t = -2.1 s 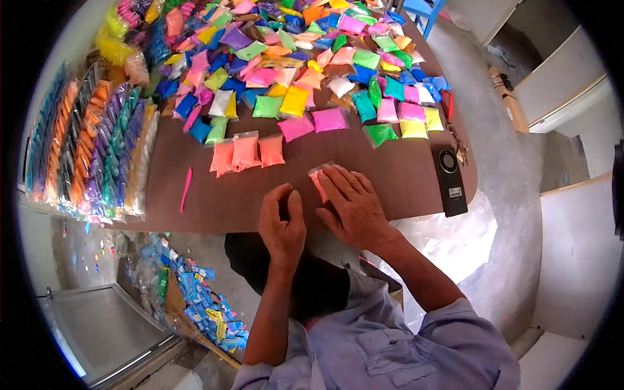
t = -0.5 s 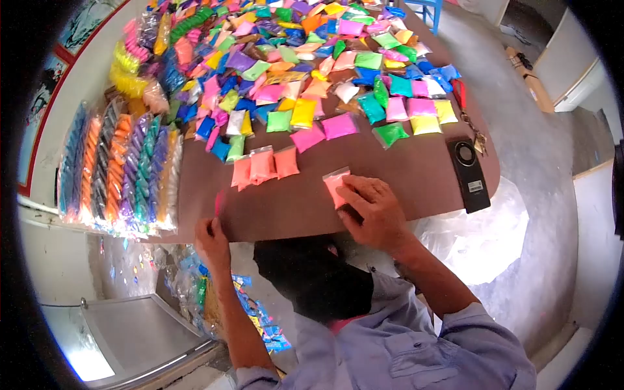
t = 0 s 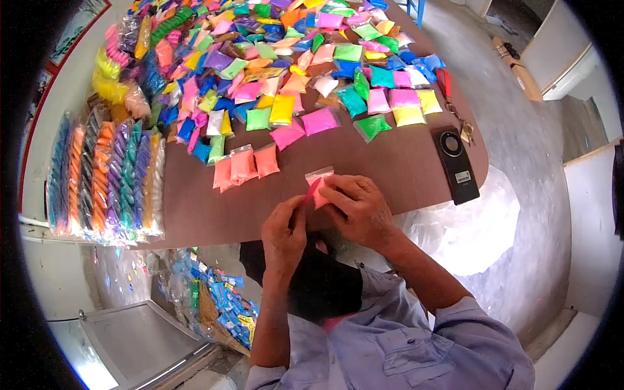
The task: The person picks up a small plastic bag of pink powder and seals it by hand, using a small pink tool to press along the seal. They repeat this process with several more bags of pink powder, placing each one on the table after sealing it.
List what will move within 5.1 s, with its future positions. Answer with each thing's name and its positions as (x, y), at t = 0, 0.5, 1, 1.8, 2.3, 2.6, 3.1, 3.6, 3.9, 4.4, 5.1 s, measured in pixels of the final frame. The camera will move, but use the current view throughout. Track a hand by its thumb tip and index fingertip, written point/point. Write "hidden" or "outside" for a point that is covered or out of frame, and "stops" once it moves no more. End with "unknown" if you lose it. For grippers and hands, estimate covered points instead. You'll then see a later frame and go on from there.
thin pink plastic tool: (307, 197) (309, 193) (307, 189) (316, 182) (310, 185) (302, 186) (305, 191) (308, 195) (300, 195) (295, 195) (306, 204)
left hand: (302, 208)/(301, 200) (305, 196)/(302, 195) (302, 193)/(299, 191) (314, 184)/(309, 184) (305, 189)/(302, 189) (296, 189)/(293, 189) (300, 192)/(297, 194) (304, 197)/(301, 199) (298, 200)/(296, 202) (294, 200)/(293, 203) (300, 208)/(299, 212)

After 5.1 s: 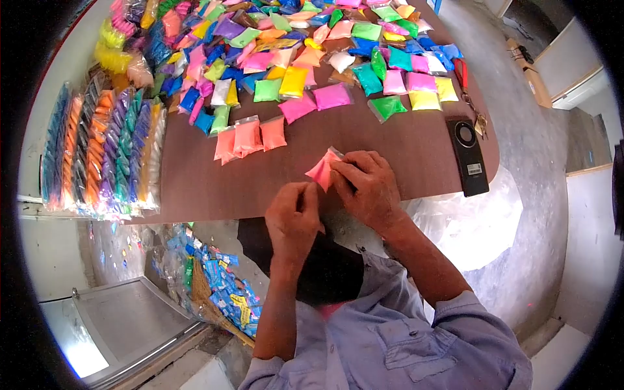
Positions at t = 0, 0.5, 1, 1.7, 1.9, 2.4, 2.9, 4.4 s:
thin pink plastic tool: (316, 180) (308, 179) (299, 176) (299, 178) (294, 176) (301, 171) stops
left hand: (307, 184)/(306, 190) (301, 186)/(299, 189) (297, 182)/(294, 187) (297, 186)/(295, 188) (291, 181)/(289, 187) (299, 175)/(296, 180) (307, 172)/(305, 176) (302, 178)/(298, 182)

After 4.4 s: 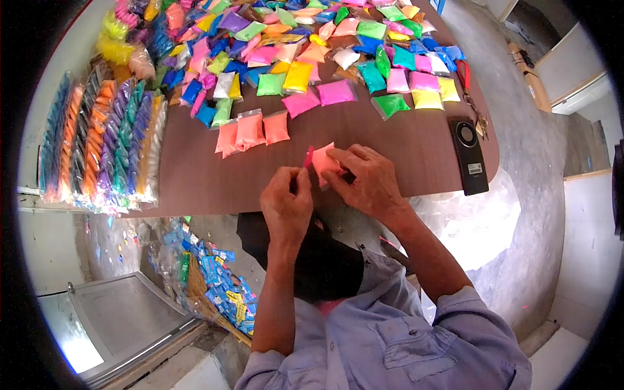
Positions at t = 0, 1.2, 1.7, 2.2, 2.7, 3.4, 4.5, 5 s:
left hand: (305, 172)/(301, 177) (306, 175)/(303, 178) (305, 169)/(302, 172) (305, 168)/(302, 171) (312, 169)/(308, 172) (310, 162)/(305, 164) (295, 162)/(292, 165) (293, 170)/(289, 171)

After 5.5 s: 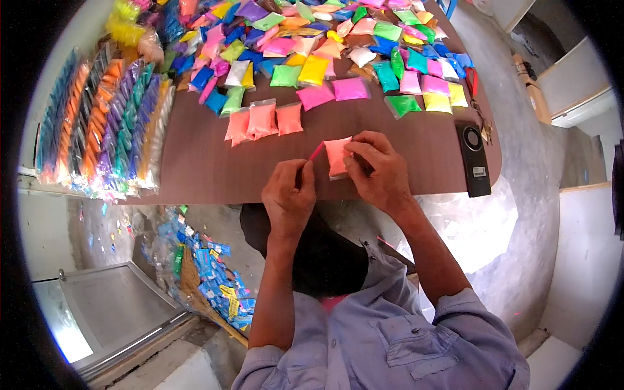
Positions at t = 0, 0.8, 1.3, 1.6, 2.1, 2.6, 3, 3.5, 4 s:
thin pink plastic tool: (311, 158) (312, 158) (324, 159) (318, 156) (322, 157) (320, 161) stops
left hand: (308, 164)/(303, 166) (307, 165)/(304, 165) (322, 166)/(317, 169) (314, 162)/(310, 166) (318, 166)/(315, 169) stops
right hand: (350, 158)/(352, 146) (344, 162)/(347, 143) (340, 164)/(348, 145) stops

